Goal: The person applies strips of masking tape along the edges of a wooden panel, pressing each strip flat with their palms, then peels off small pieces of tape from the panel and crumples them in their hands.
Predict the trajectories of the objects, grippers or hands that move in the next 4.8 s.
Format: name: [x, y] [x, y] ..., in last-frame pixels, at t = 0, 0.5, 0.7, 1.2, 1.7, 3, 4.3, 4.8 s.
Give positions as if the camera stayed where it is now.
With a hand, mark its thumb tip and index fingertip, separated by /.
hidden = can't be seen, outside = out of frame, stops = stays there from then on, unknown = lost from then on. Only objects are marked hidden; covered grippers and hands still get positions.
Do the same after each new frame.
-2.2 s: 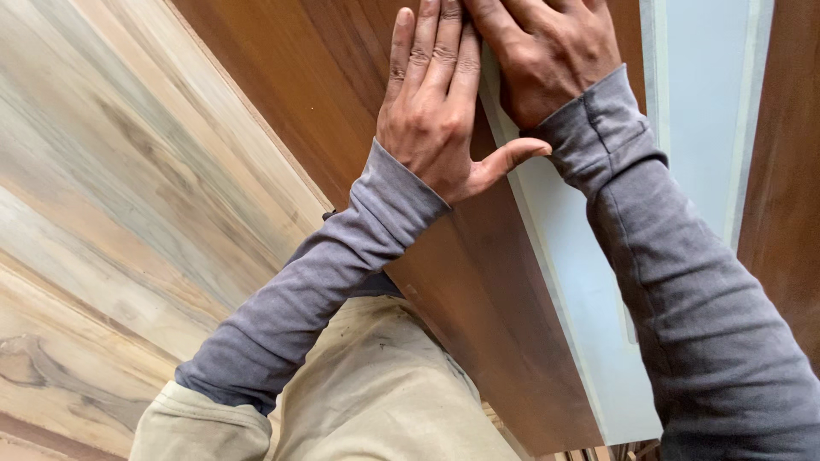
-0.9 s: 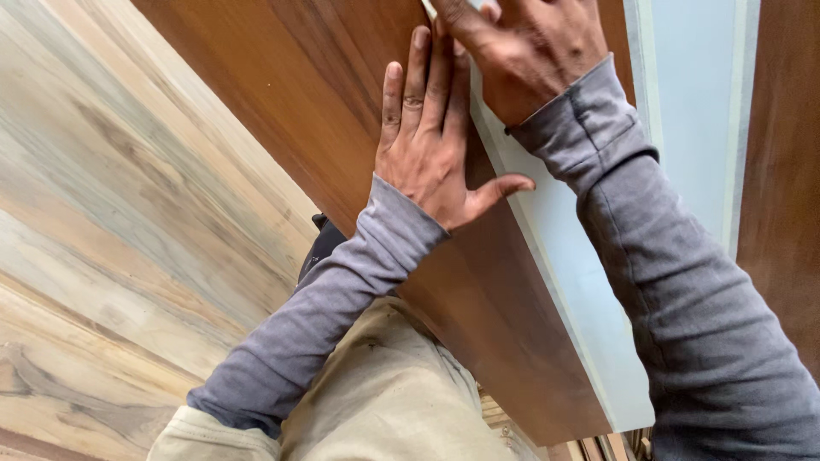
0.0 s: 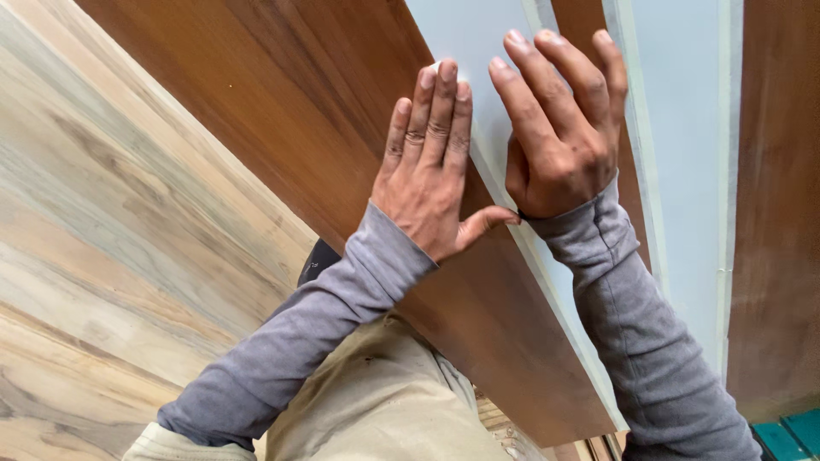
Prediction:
long masking tape strip: [528, 243] [531, 259] [542, 280] [548, 280] [556, 305] [579, 335] [568, 320] [572, 322]
left hand: [526, 218]/[457, 83] [521, 271]/[482, 176] [521, 232]/[457, 112] [538, 278]/[480, 181] [556, 270]/[483, 160] [491, 173]/[487, 150] [500, 214]/[494, 216] [520, 239]/[487, 194]
right hand: [522, 106]/[499, 63] [488, 150]/[466, 108] [482, 175]/[470, 127] [492, 159]/[470, 119] [513, 226]/[509, 180] [517, 222]/[502, 197] [567, 218]/[543, 194] [512, 230]/[506, 186]

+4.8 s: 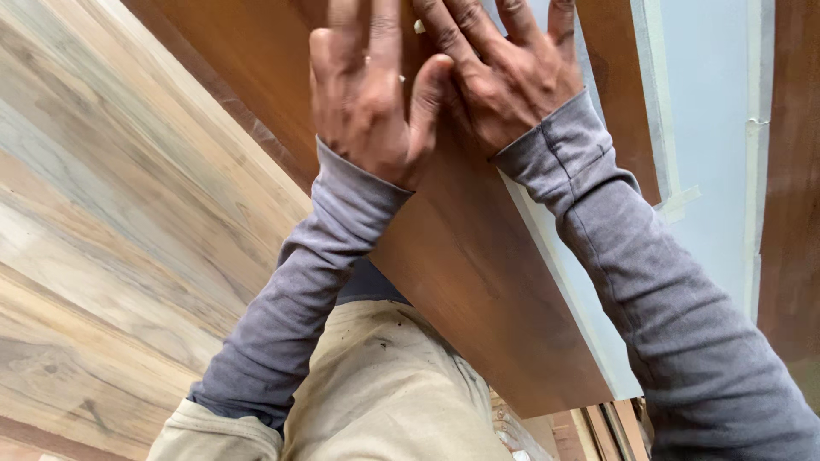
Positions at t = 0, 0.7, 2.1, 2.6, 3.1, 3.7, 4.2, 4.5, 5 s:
long masking tape strip: [525, 205] [525, 220] [539, 241] [538, 241] [551, 271] [557, 280] [558, 272] [562, 278] [568, 299]
crumpled wad of masking tape: hidden [359, 194] [399, 229] [383, 230] [403, 258] [393, 236] [406, 261] [447, 254] [424, 282]
left hand: [444, 68]/outside [523, 185]/[440, 59] [548, 214]/[459, 107] [538, 203]/[466, 96] [546, 258]/[488, 157] [533, 204]/[477, 106] [539, 247]/[490, 153] [536, 241]/[482, 154] [562, 276]/[506, 178]
right hand: [441, 69]/outside [494, 89]/[468, 50] [496, 106]/[465, 66] [507, 157]/[491, 105] [514, 146]/[486, 111] [508, 179]/[506, 121] [522, 154]/[492, 111] [524, 187]/[507, 141] [521, 221]/[521, 161]

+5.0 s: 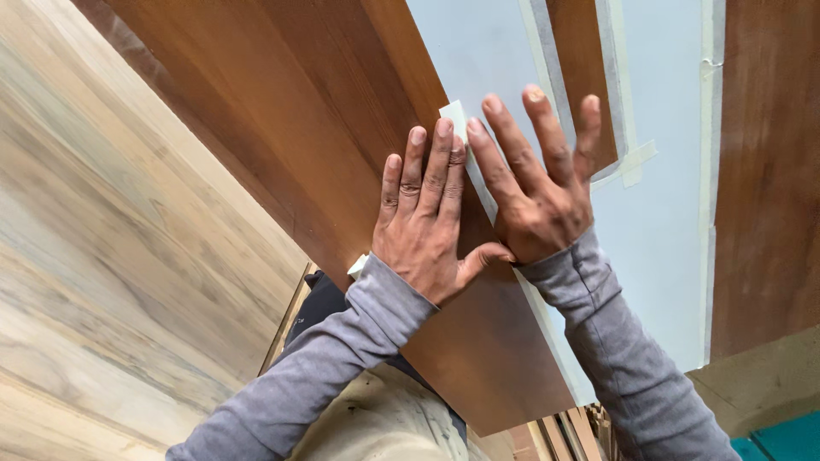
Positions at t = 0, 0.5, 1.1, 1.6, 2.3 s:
long masking tape strip: [523, 279] [543, 323] [522, 267] [537, 305] [536, 285]
crumpled wad of masking tape: [359, 266] [455, 226] [419, 304] [485, 295] [448, 317]
left hand: [515, 256]/[451, 145] [511, 240]/[439, 135] [558, 300]/[482, 190] [523, 289]/[467, 211] [596, 315]/[521, 198]
right hand: [468, 187]/[467, 121] [462, 206]/[459, 152] [524, 228]/[515, 191] [477, 208]/[463, 155] [524, 248]/[515, 213]

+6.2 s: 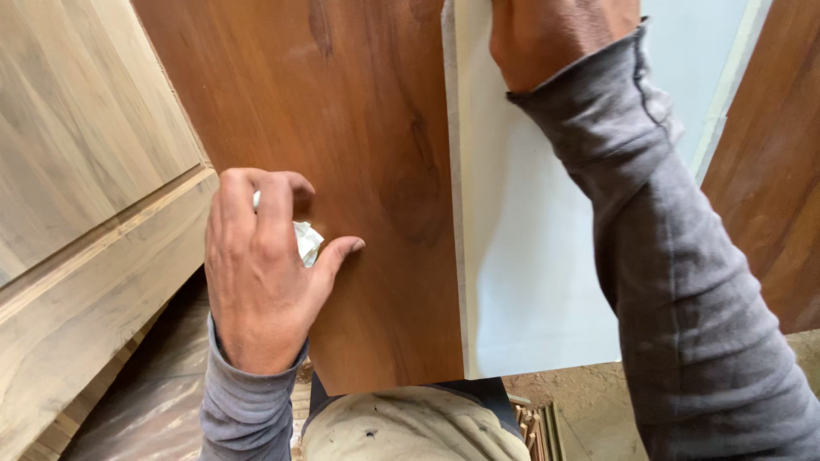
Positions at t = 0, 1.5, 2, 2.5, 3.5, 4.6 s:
long masking tape strip: hidden [465, 160] [461, 157] [462, 184] hidden [462, 232]
crumpled wad of masking tape: [302, 241] outside outside [397, 34] [429, 111] hidden
left hand: [352, 246]/[299, 199] [440, 6]/outside outside [426, 18]/outside [436, 138]/[424, 97] [451, 180]/[459, 154]

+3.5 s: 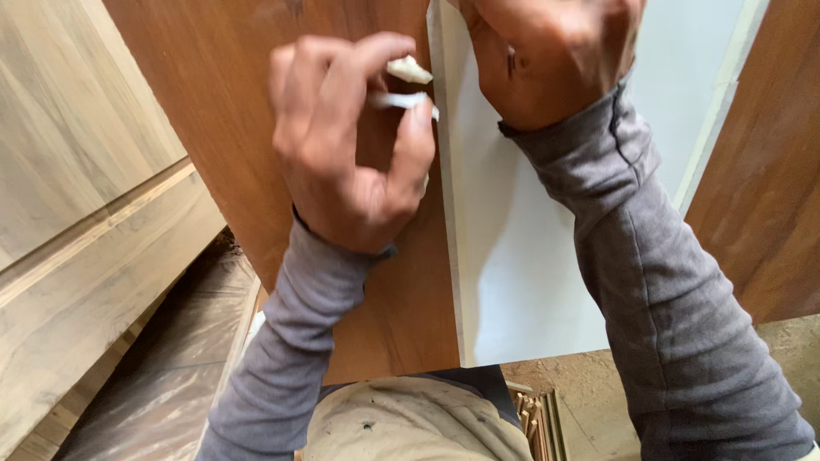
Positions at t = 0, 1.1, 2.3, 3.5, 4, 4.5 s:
long masking tape strip: hidden [449, 212] [430, 133] [430, 67] [437, 112] [439, 123]
crumpled wad of masking tape: [407, 77] hidden [402, 128] outside outside hidden
left hand: [418, 108]/[400, 59] [437, 155]/[443, 126] [363, 5]/[354, 24] outside outside outside

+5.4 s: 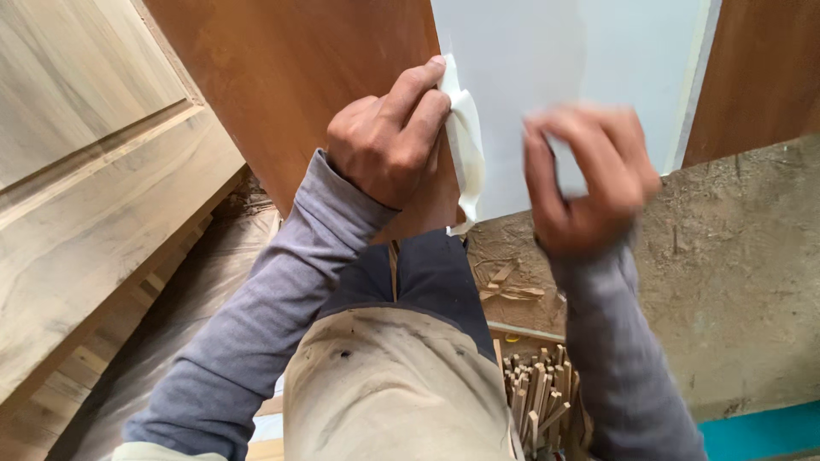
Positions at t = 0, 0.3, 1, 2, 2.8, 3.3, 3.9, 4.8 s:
long masking tape strip: [466, 143] [469, 139] [467, 126] [460, 134] [428, 155] [412, 162] [401, 185] [413, 213]
left hand: [430, 106]/[438, 90] [433, 103]/[443, 81] [429, 87]/[440, 51] [414, 107]/[427, 72] [403, 165]/[412, 145] [411, 199]/[418, 180] [401, 226]/[405, 214] [418, 263]/[418, 254]
right hand: [535, 129]/[543, 120] [483, 44]/[475, 34] [472, 56]/[466, 41] [474, 68]/[464, 56] [432, 141]/[433, 133] [422, 167]/[429, 167] [419, 204]/[421, 201] [429, 246]/[435, 241]

